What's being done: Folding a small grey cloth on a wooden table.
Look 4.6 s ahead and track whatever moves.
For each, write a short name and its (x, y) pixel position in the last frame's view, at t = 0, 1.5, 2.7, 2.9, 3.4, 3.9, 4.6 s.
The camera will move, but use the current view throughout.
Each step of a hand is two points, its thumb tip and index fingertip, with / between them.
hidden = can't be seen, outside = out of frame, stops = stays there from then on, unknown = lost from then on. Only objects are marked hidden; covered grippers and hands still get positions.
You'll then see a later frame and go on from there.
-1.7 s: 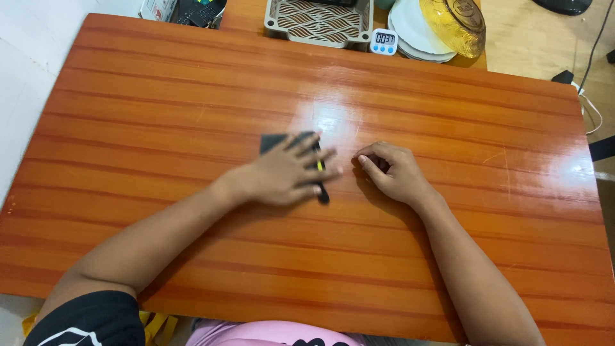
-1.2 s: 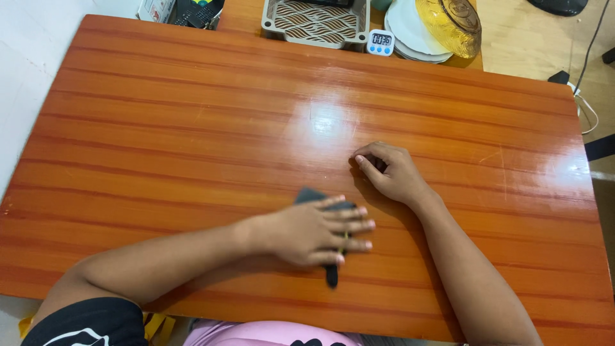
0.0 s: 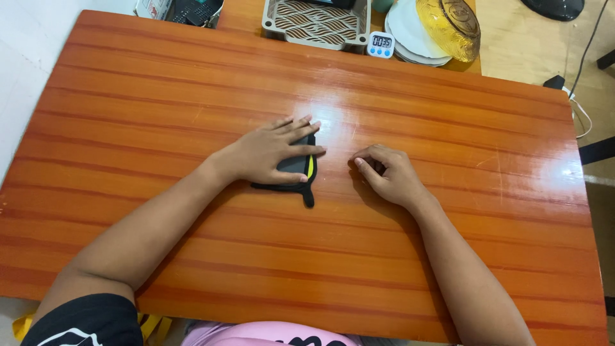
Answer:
grey cloth with black trim and yellow lining: (286, 161) (280, 147) stops
left hand: (305, 182)/(323, 151) (299, 153)/(309, 118) (299, 131)/(289, 122) (298, 130)/(293, 118) (298, 123)/(292, 120) (295, 117)/(298, 104) (319, 164)/(327, 130)

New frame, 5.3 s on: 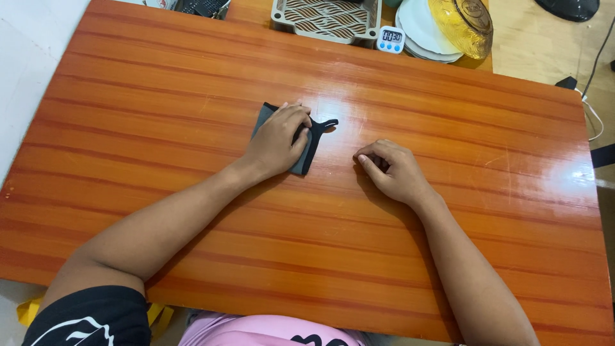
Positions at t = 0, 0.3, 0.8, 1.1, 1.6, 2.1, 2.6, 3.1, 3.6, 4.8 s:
grey cloth with black trim and yellow lining: (286, 138) (286, 137) (287, 137) (289, 139) (289, 136) (290, 137) (290, 139) (290, 140) (289, 144) (210, 206)
left hand: (307, 131)/(307, 126) (300, 124)/(304, 122) (302, 120)/(304, 118) (301, 118)/(298, 105) (289, 112)/(291, 111) (293, 114)/(291, 111) (299, 117)/(298, 115) (304, 123)/(310, 104) (316, 145)/(322, 113) (238, 202)/(231, 154)

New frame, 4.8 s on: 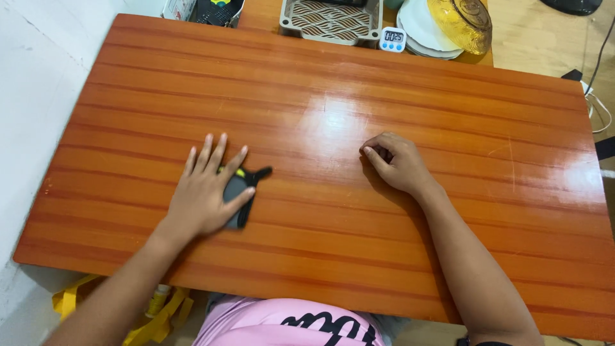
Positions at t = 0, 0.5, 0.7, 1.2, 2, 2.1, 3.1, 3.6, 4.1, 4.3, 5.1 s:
grey cloth with black trim and yellow lining: (226, 196) (315, 151) (317, 151) (315, 150) (316, 151) (316, 152) (345, 156) (344, 159) (346, 156) stops
left hand: (252, 192)/(244, 149) (347, 156)/(353, 125) (346, 153)/(348, 128) (349, 157)/(350, 146) (348, 165)/(355, 141) (347, 164)/(356, 142) (335, 139)/(331, 134) (335, 146)/(344, 125) (335, 143)/(339, 122) (335, 143)/(338, 120) (330, 131)/(333, 111)
right hand: (367, 150)/(365, 150) (367, 151)/(364, 149) (369, 150)/(365, 143) (362, 156)/(360, 144) (359, 160)/(360, 151) (361, 158)/(364, 152) (380, 139)/(384, 139) (368, 154)/(374, 148) (372, 144)/(378, 141) (372, 144)/(375, 141) (338, 180)/(339, 139)

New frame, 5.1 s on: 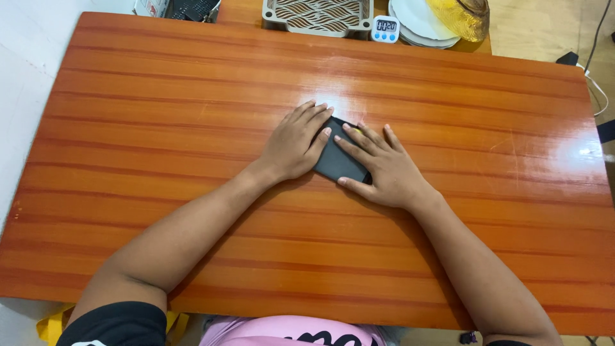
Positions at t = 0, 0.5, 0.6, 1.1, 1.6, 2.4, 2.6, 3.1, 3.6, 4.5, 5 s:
grey cloth with black trim and yellow lining: (345, 152) (378, 126) (370, 130) (348, 162) (348, 167) (345, 181) (346, 181) (384, 162) (441, 237) (343, 170) (360, 148)
left hand: (328, 131)/(329, 109) (329, 136)/(327, 114) (328, 136)/(327, 115) (327, 139)/(328, 119) (326, 137)/(325, 130) (328, 144)/(316, 148) (328, 142)/(319, 147) (328, 142)/(318, 143) (326, 141)/(314, 144) (340, 155)/(339, 144) (341, 146)/(340, 113)
right hand: (339, 183)/(337, 139) (363, 149)/(380, 112) (358, 159)/(372, 118) (348, 176)/(347, 142) (369, 151)/(368, 142) (355, 163)/(363, 154) (357, 162)/(363, 154) (408, 155)/(405, 138) (464, 244)/(467, 228) (345, 160)/(361, 137) (372, 149)/(382, 137)

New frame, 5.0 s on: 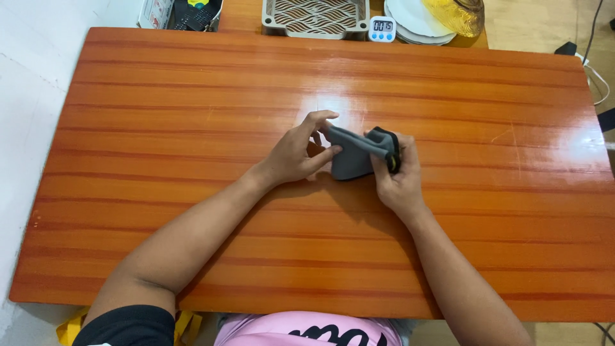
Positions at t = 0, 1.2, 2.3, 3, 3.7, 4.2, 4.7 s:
grey cloth with black trim and yellow lining: (359, 152) (363, 160) (463, 264) (399, 187) (474, 251) (424, 158) (396, 137)
left hand: (340, 150)/(337, 117) (323, 124)/(337, 122) (320, 121)/(332, 140) stops
right hand: (371, 152)/(380, 140) (369, 159)/(361, 151) (446, 285)/(437, 252) (377, 210)/(371, 174) (446, 267)/(454, 227) (402, 168)/(402, 135) (362, 145)/(379, 114)

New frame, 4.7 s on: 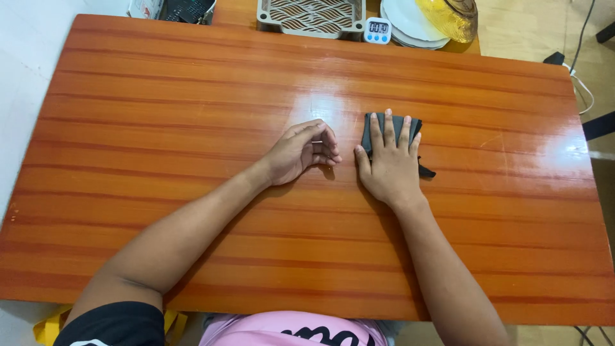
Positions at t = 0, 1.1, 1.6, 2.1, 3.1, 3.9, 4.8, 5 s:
grey cloth with black trim and yellow lining: (391, 140) (351, 176) (328, 195) (341, 181) (347, 149) (344, 147) (294, 164) (294, 193)
left hand: (319, 121)/(330, 141) (332, 147)/(334, 157) (348, 167)/(344, 156) (343, 161)/(340, 150) (327, 160)/(344, 130) (342, 174)/(359, 151) (292, 189)/(298, 177) (295, 222)/(300, 203)
right hand: (358, 148)/(375, 117) (374, 162)/(374, 152) (355, 165)/(356, 149) (364, 153)/(368, 155) (368, 145)/(379, 125) (371, 140)/(375, 125) (365, 142)/(368, 137) (364, 143)/(367, 138)

